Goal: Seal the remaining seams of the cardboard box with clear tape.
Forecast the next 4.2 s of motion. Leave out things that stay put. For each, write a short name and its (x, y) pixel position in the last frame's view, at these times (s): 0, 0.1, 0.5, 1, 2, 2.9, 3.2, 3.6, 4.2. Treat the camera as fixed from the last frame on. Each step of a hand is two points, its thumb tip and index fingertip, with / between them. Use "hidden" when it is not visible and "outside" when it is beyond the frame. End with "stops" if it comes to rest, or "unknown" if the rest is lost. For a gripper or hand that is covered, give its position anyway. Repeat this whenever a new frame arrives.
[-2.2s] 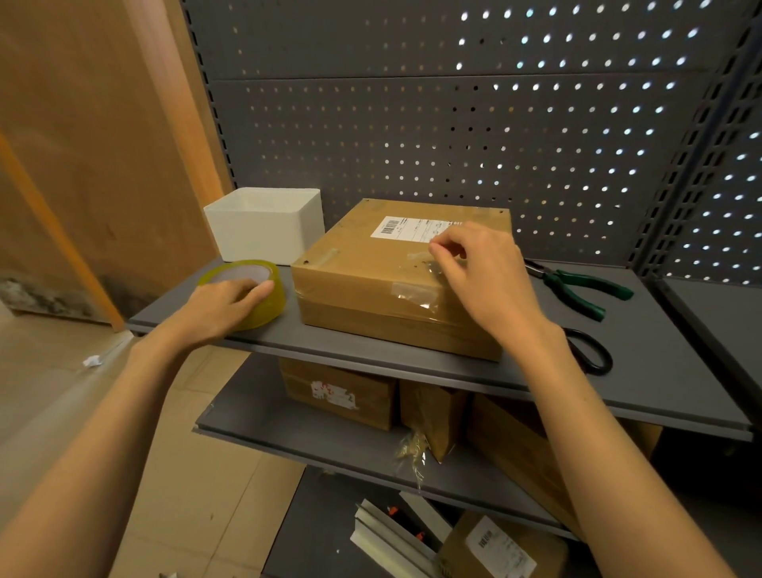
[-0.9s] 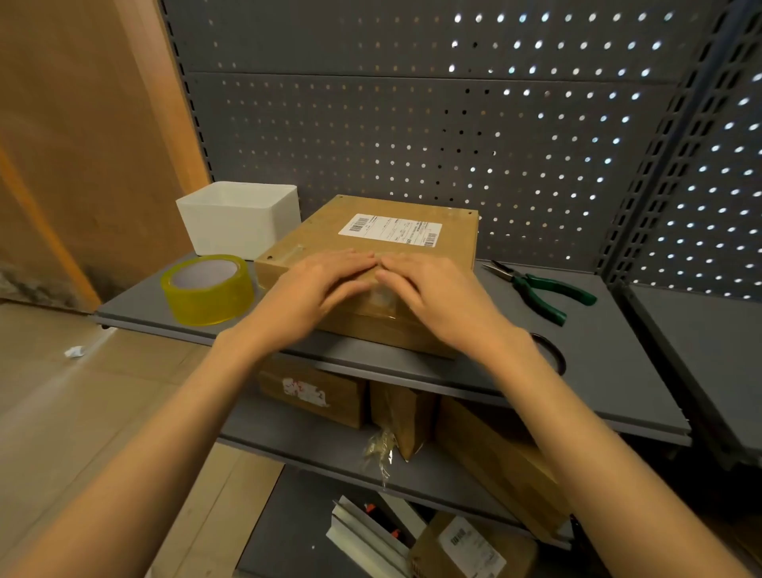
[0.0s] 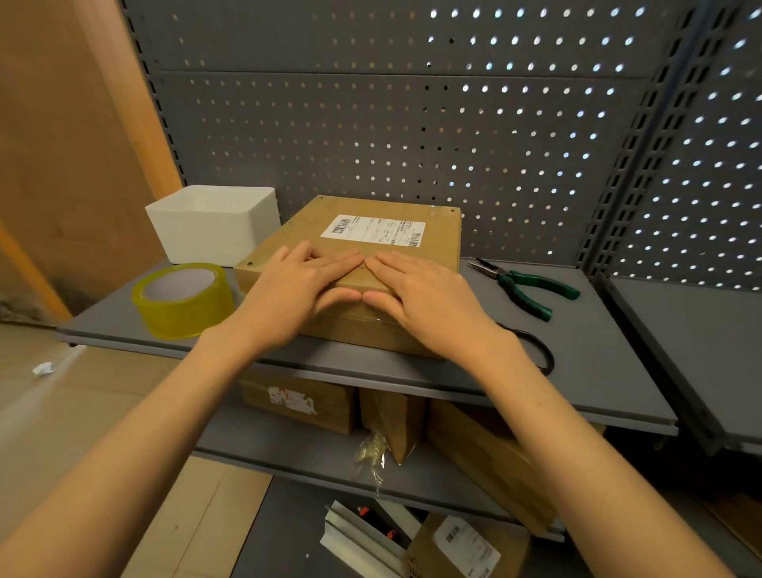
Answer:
yellowish clear tape roll: (183, 300) (183, 300) (183, 300) (183, 300) (125, 256) (404, 362) (443, 383) (407, 358) (372, 364)
left hand: (359, 294)/(365, 250) (361, 295)/(362, 253) (326, 278)/(325, 241) (205, 308)/(191, 312) (180, 241)/(169, 256) (433, 319)/(428, 309) (461, 319)/(459, 319) (431, 291)/(438, 309) (402, 300)/(406, 319)
right hand: (361, 290)/(362, 250) (361, 291)/(362, 250) (359, 299)/(363, 257) (340, 281)/(347, 279) (190, 254)/(188, 241) (428, 280)/(412, 277) (457, 286)/(445, 295) (441, 267)/(424, 274) (402, 279)/(375, 255)

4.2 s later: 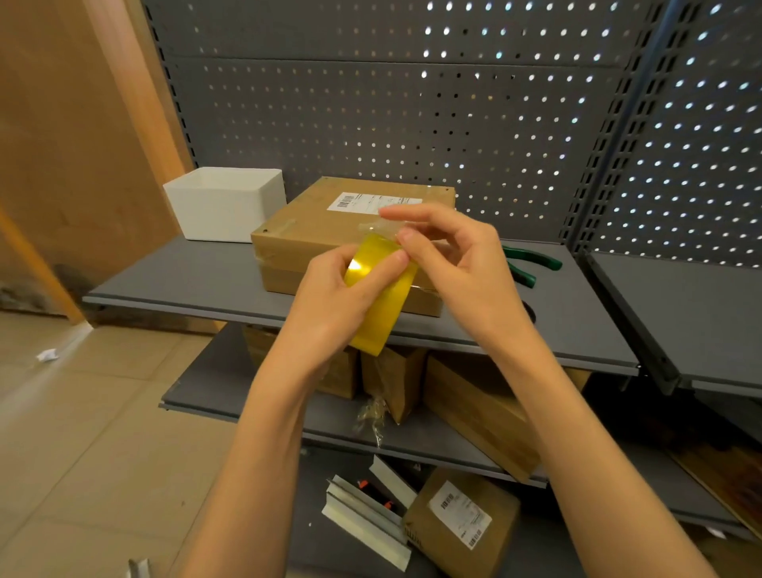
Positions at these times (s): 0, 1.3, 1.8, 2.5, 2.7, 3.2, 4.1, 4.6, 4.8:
yellowish clear tape roll: (379, 292) (413, 325) (417, 305) (422, 298) (427, 300) (430, 300) (422, 331) (420, 354) (419, 355)
left hand: (402, 247)/(405, 266) (453, 283)/(441, 304) (447, 273)/(444, 285) (451, 248)/(448, 278) (457, 252)/(450, 279) (461, 252)/(454, 272) (436, 283)/(446, 307) (431, 295)/(409, 307) (430, 291)/(411, 284)
right hand: (402, 229)/(380, 209) (439, 248)/(437, 247) (424, 223)/(425, 229) (424, 227)/(425, 229) (424, 236)/(427, 234) (437, 205)/(417, 218) (435, 242)/(409, 235) stops

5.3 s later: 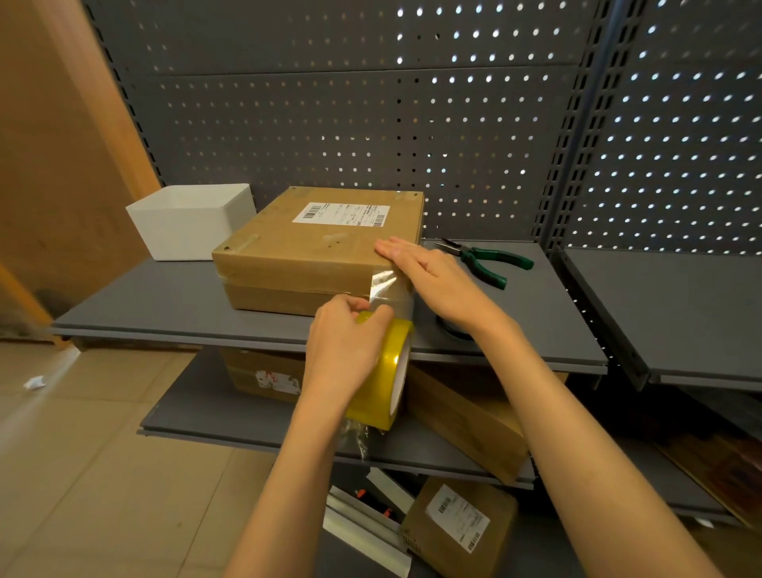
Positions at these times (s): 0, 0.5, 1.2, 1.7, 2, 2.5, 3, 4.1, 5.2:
yellowish clear tape roll: (377, 371) (375, 367) (372, 363) (377, 367) (380, 365) (380, 366) (379, 366) (378, 373) (360, 363)
black-handled scissors: (450, 328) (450, 328) (454, 302) (469, 264) (490, 306) (512, 328) (472, 323) (453, 331) (469, 320)
left hand: (387, 301)/(375, 301) (390, 287)/(382, 299) (375, 287)/(382, 294) (376, 283)/(382, 290) (375, 282)/(381, 289) (376, 284)/(383, 290) (378, 283)/(385, 290) (363, 299)/(365, 300) (341, 294)/(334, 334)
right hand: (391, 248)/(372, 240) (391, 247)/(372, 240) (456, 302)/(474, 294) (448, 291)/(471, 272) (467, 333)/(488, 305) (506, 362)/(510, 331) (460, 344)/(468, 325) (444, 353)/(456, 340) (447, 342)/(456, 322)

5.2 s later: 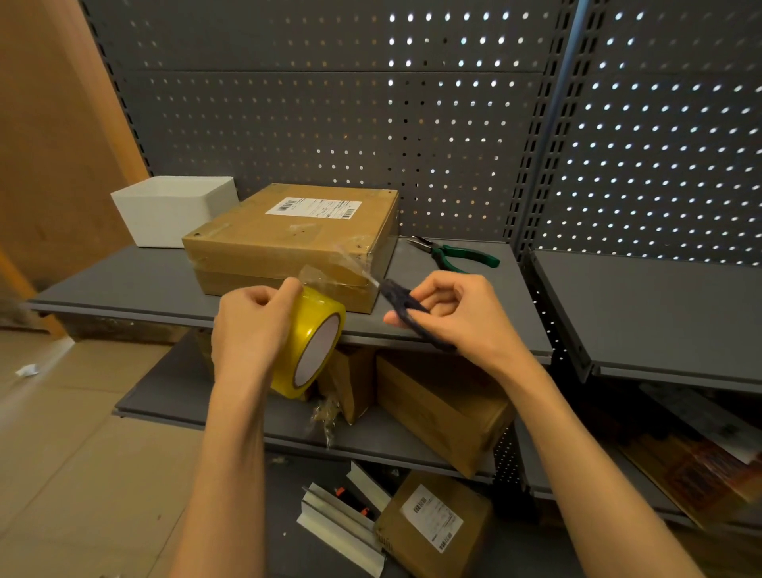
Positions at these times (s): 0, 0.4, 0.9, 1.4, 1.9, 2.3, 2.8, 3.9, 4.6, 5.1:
yellowish clear tape roll: (307, 341) (304, 332) (306, 331) (302, 330) (196, 281) (132, 260) (140, 274) stops
black-handled scissors: (399, 298) (437, 259) (428, 293) (421, 300) stops
left hand: (293, 275)/(284, 313) (290, 267)/(294, 308) (292, 264)/(293, 310) (295, 260)/(293, 302) (212, 250)/(196, 247) (142, 262)/(127, 245) (153, 285)/(144, 273) (352, 261)/(364, 234) (361, 268)/(368, 226) (363, 277)/(365, 228)
right hand: (386, 321)/(402, 306) (429, 276)/(445, 275) (427, 296)/(445, 287) (423, 294)/(442, 296) (368, 217)/(377, 223) (287, 215)/(298, 221) (274, 223)/(287, 232) (353, 257)/(357, 226) (367, 253)/(363, 222) (366, 262)/(361, 223)

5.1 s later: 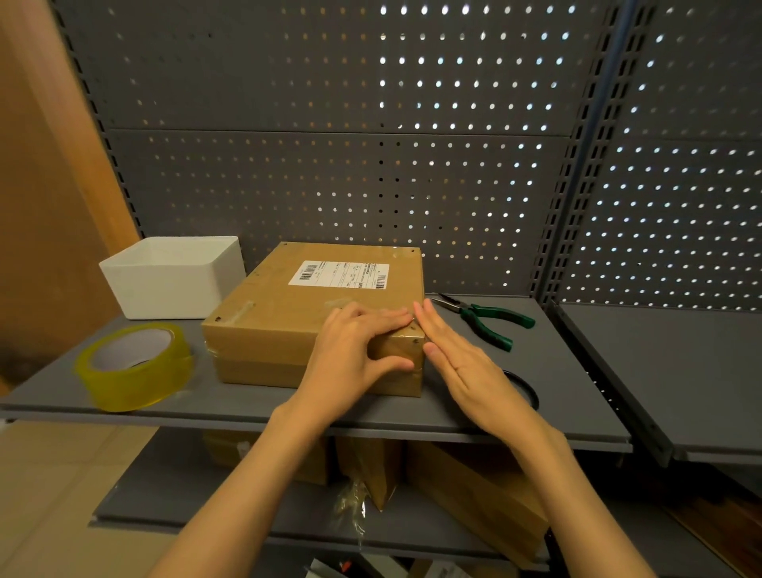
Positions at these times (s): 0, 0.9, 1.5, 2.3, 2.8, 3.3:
flat square cardboard box with white label: (319, 315) (319, 315) (323, 313) (341, 282) (343, 309) (343, 314)
left hand: (415, 362)/(412, 305) (416, 361)/(413, 308) (402, 354)/(407, 307) (238, 314)/(239, 290) (243, 304)/(250, 301) (257, 296)/(248, 298)
right hand: (422, 347)/(411, 301) (421, 346)/(422, 333) (399, 335)/(419, 288) (414, 319)/(429, 291) (412, 312)/(418, 298) (415, 305)/(421, 305)

